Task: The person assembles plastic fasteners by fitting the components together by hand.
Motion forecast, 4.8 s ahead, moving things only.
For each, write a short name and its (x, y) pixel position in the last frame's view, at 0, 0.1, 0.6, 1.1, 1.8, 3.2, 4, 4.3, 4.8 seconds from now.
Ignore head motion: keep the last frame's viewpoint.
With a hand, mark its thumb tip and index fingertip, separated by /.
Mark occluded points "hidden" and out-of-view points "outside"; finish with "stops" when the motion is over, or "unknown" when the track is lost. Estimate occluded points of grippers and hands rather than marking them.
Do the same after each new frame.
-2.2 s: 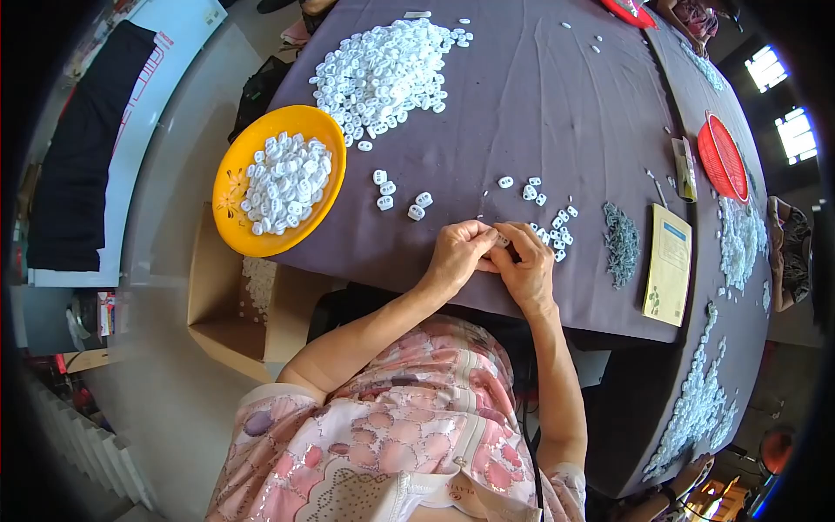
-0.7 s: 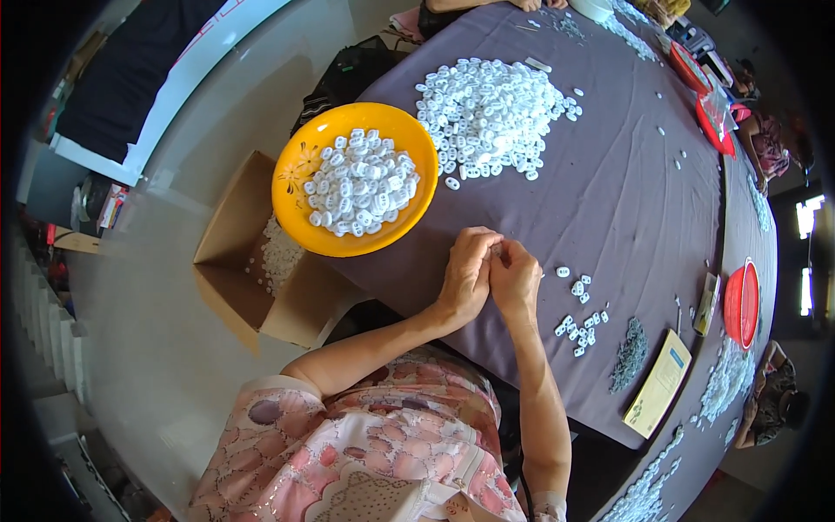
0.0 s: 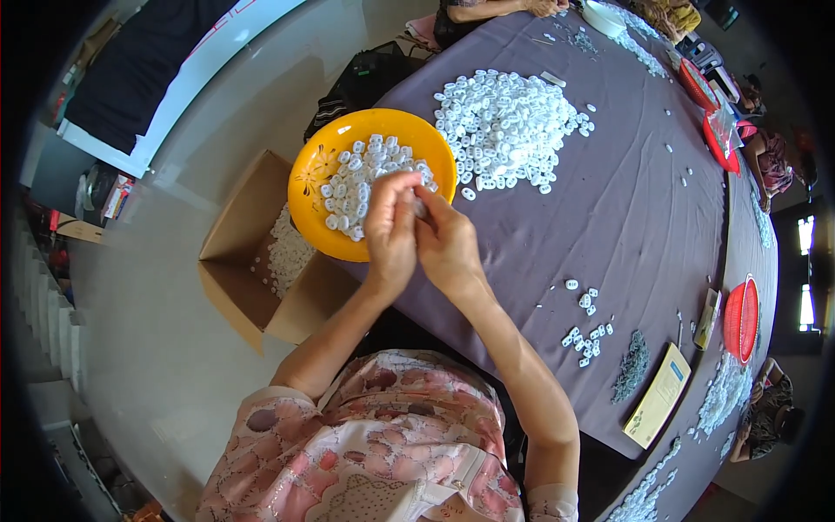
handful of assembled white fasteners: (419, 204) (399, 181) hidden hidden hidden hidden hidden hidden hidden
handful of white oval plastic shells: hidden hidden hidden hidden hidden (550, 237) (551, 254) (543, 251) (565, 258)
left hand: (406, 193)/(419, 179) (388, 183)/(399, 162) (465, 237)/(479, 226) (531, 284)/(542, 282) (556, 296)/(563, 294) (551, 237)/(561, 232) (561, 239)/(566, 238) (567, 233)/(576, 231) (553, 288)/(562, 283)
right hand: (417, 216)/(416, 187) (408, 210)/(403, 178) (491, 280)/(486, 267) (574, 360)/(574, 354) (611, 382)/(614, 376) (615, 373)/(620, 367) (619, 370)/(621, 366) (619, 368)/(623, 361) (624, 381)/(626, 376)

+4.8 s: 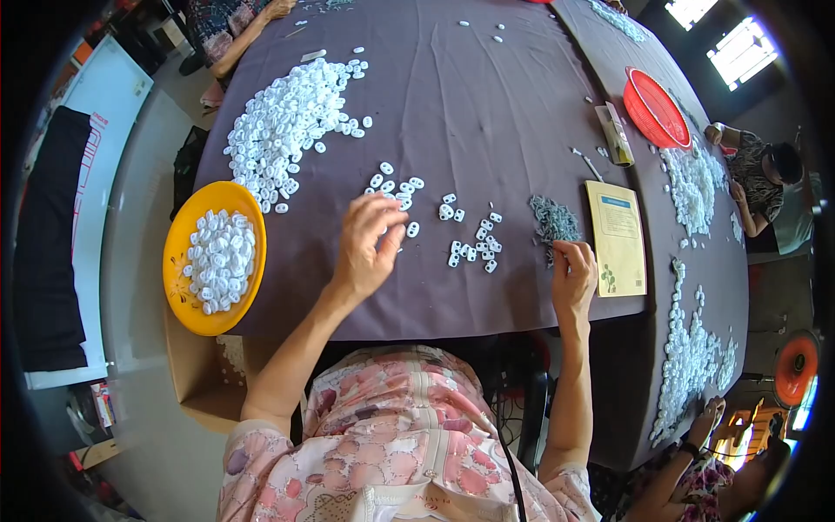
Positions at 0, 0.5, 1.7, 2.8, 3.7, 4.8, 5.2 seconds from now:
left hand: (399, 227)/(402, 217) (430, 269)/(434, 265) (442, 227)/(441, 209) (429, 230)/(432, 223) (416, 217)/(416, 202) (436, 255)/(438, 253) (437, 266)/(437, 263)
right hand: (558, 252)/(556, 246) (537, 240)/(539, 240) (520, 262)/(518, 248) (520, 255)/(517, 240) (521, 253)/(517, 238) (462, 264)/(459, 262) (446, 272)/(444, 270)

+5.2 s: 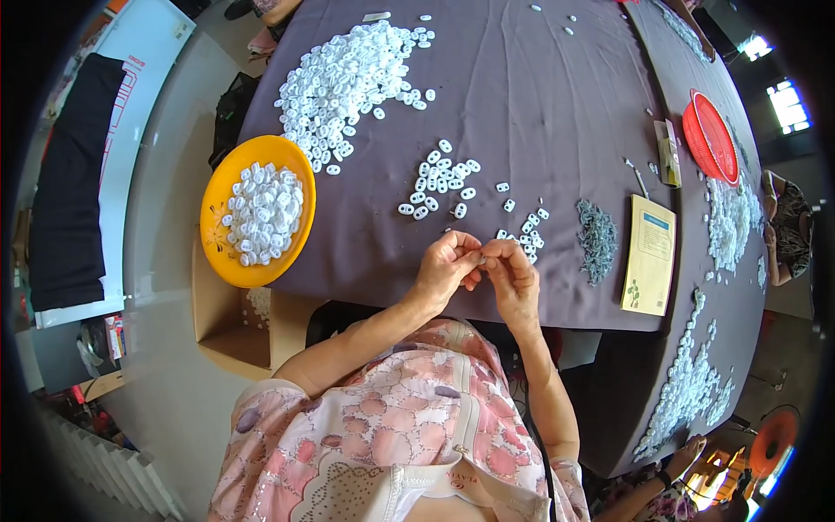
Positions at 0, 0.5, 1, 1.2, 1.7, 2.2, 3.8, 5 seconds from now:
white two-hole fastener insert: (479, 254) (484, 265) (489, 264) (487, 264) (495, 261) (501, 258) (495, 259) (494, 273)
left hand: (480, 250)/(480, 247) (442, 309)/(448, 309) (408, 324)/(411, 315) (396, 311)/(400, 299) (396, 340)/(390, 337) (502, 263)/(503, 258) (492, 255)/(491, 262) (494, 272)/(492, 278)
right hand: (489, 258)/(487, 256) (488, 257)/(490, 258) (494, 259)/(496, 259) (493, 259)/(496, 259) (498, 255)/(497, 253) (508, 255)/(506, 250) (502, 266)/(502, 261) (500, 271)/(503, 264)

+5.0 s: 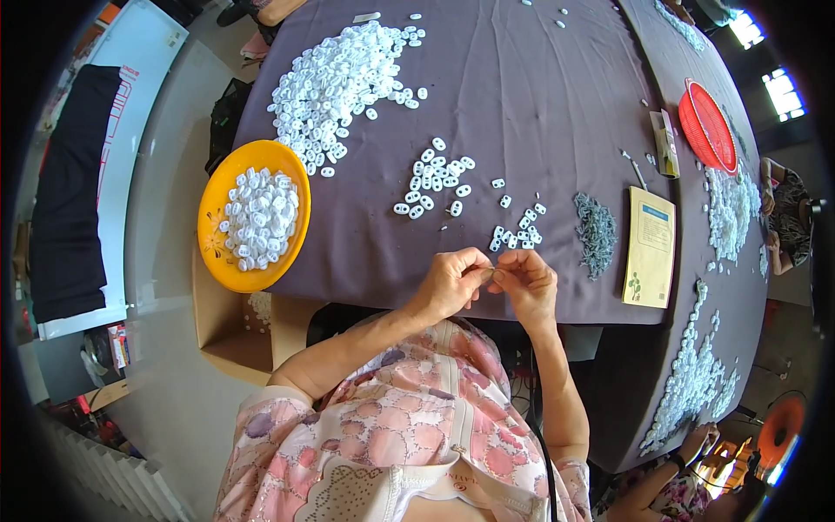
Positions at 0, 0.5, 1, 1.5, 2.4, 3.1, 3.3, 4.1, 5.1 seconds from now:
white two-hole fastener insert: (492, 270) (481, 257) (458, 242) (446, 233) (461, 238) (484, 233) (490, 236) (489, 249) (484, 250)
white oval fastener shell: (455, 207) (455, 207) (455, 207) (454, 209) (469, 235) (483, 231) (489, 234) (489, 249) (485, 250)
left hand: (492, 269)/(490, 275) (481, 255)/(480, 263) (455, 240)/(461, 240) (440, 233)/(445, 235) (459, 237)/(462, 241) (472, 231)/(479, 233) (479, 235)/(486, 238) (481, 236)/(489, 244) (476, 243)/(479, 252)
right hand: (498, 268)/(500, 261) (486, 258)/(484, 261) (467, 244)/(463, 240) (455, 208)/(468, 208) (472, 236)/(469, 224) (485, 248)/(484, 221) (493, 250)/(490, 222) (481, 252)/(486, 231) (478, 256)/(482, 238)

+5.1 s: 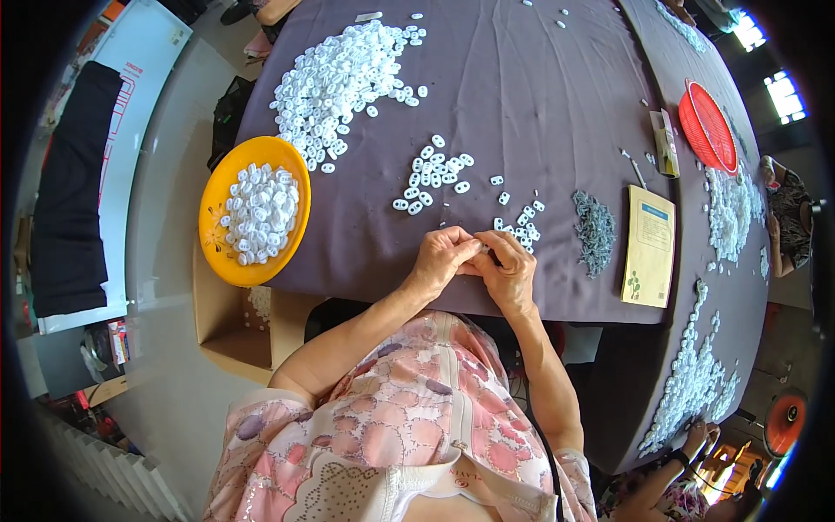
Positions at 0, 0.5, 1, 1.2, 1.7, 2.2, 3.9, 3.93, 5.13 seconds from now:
white two-hole fastener insert: (484, 247) (475, 249) (421, 241) (396, 239) (392, 237) (381, 234) (373, 219) stops
white oval fastener shell: (484, 247) (477, 249) (422, 241) (397, 239) (392, 237) (381, 234) (373, 219) stops
left hand: (476, 240)/(478, 249) (472, 242)/(475, 248) (420, 235)/(417, 244) (395, 232)/(394, 240) (389, 231)/(389, 240) (378, 227)/(378, 236) (559, 241)/(553, 245) stops
right hand: (478, 252)/(481, 235) (500, 261)/(503, 243) (580, 230)/(579, 228) (580, 231)/(579, 226) (582, 233)/(579, 229) (584, 233)/(581, 231) (567, 248)/(573, 244) (568, 249)/(574, 244) (566, 250)/(562, 253)

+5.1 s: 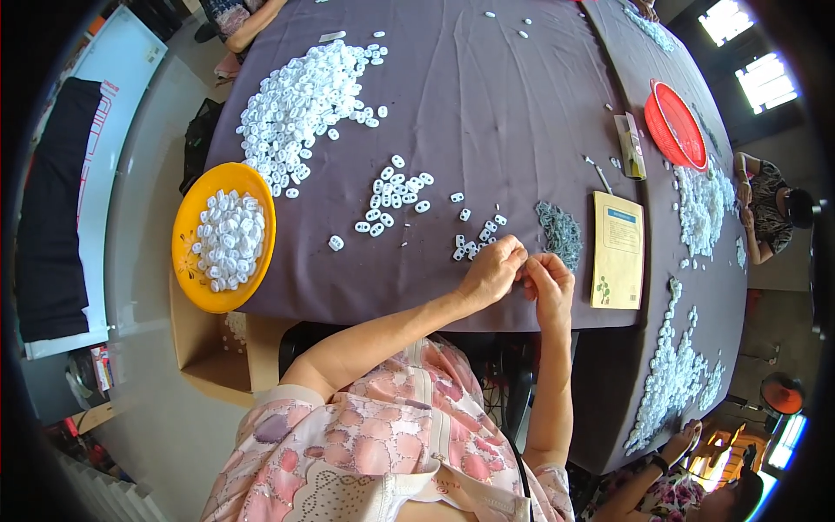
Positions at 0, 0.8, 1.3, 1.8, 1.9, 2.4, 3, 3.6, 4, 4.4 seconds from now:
white two-hole fastener insert: (457, 197) (457, 197) (457, 197) (457, 197) (457, 197) (457, 197) (457, 197) (467, 213) (474, 226) (481, 239)
left hand: (523, 250)/(519, 263) (519, 250)/(513, 269) (514, 252)/(506, 270) (514, 248)/(508, 267) (514, 247)/(509, 267) (515, 246)/(508, 267) (513, 241)/(507, 264) (470, 200)/(465, 197) (455, 203)/(455, 202) (480, 239)/(484, 241)
right hand: (530, 261)/(527, 264) (526, 266)/(528, 265) (522, 270)/(522, 267) (516, 266)/(515, 263) (515, 265)/(513, 265) (520, 260)/(515, 264) (537, 255)/(540, 247) (510, 256)/(509, 254) (504, 259)/(502, 255) (499, 251)/(495, 246)

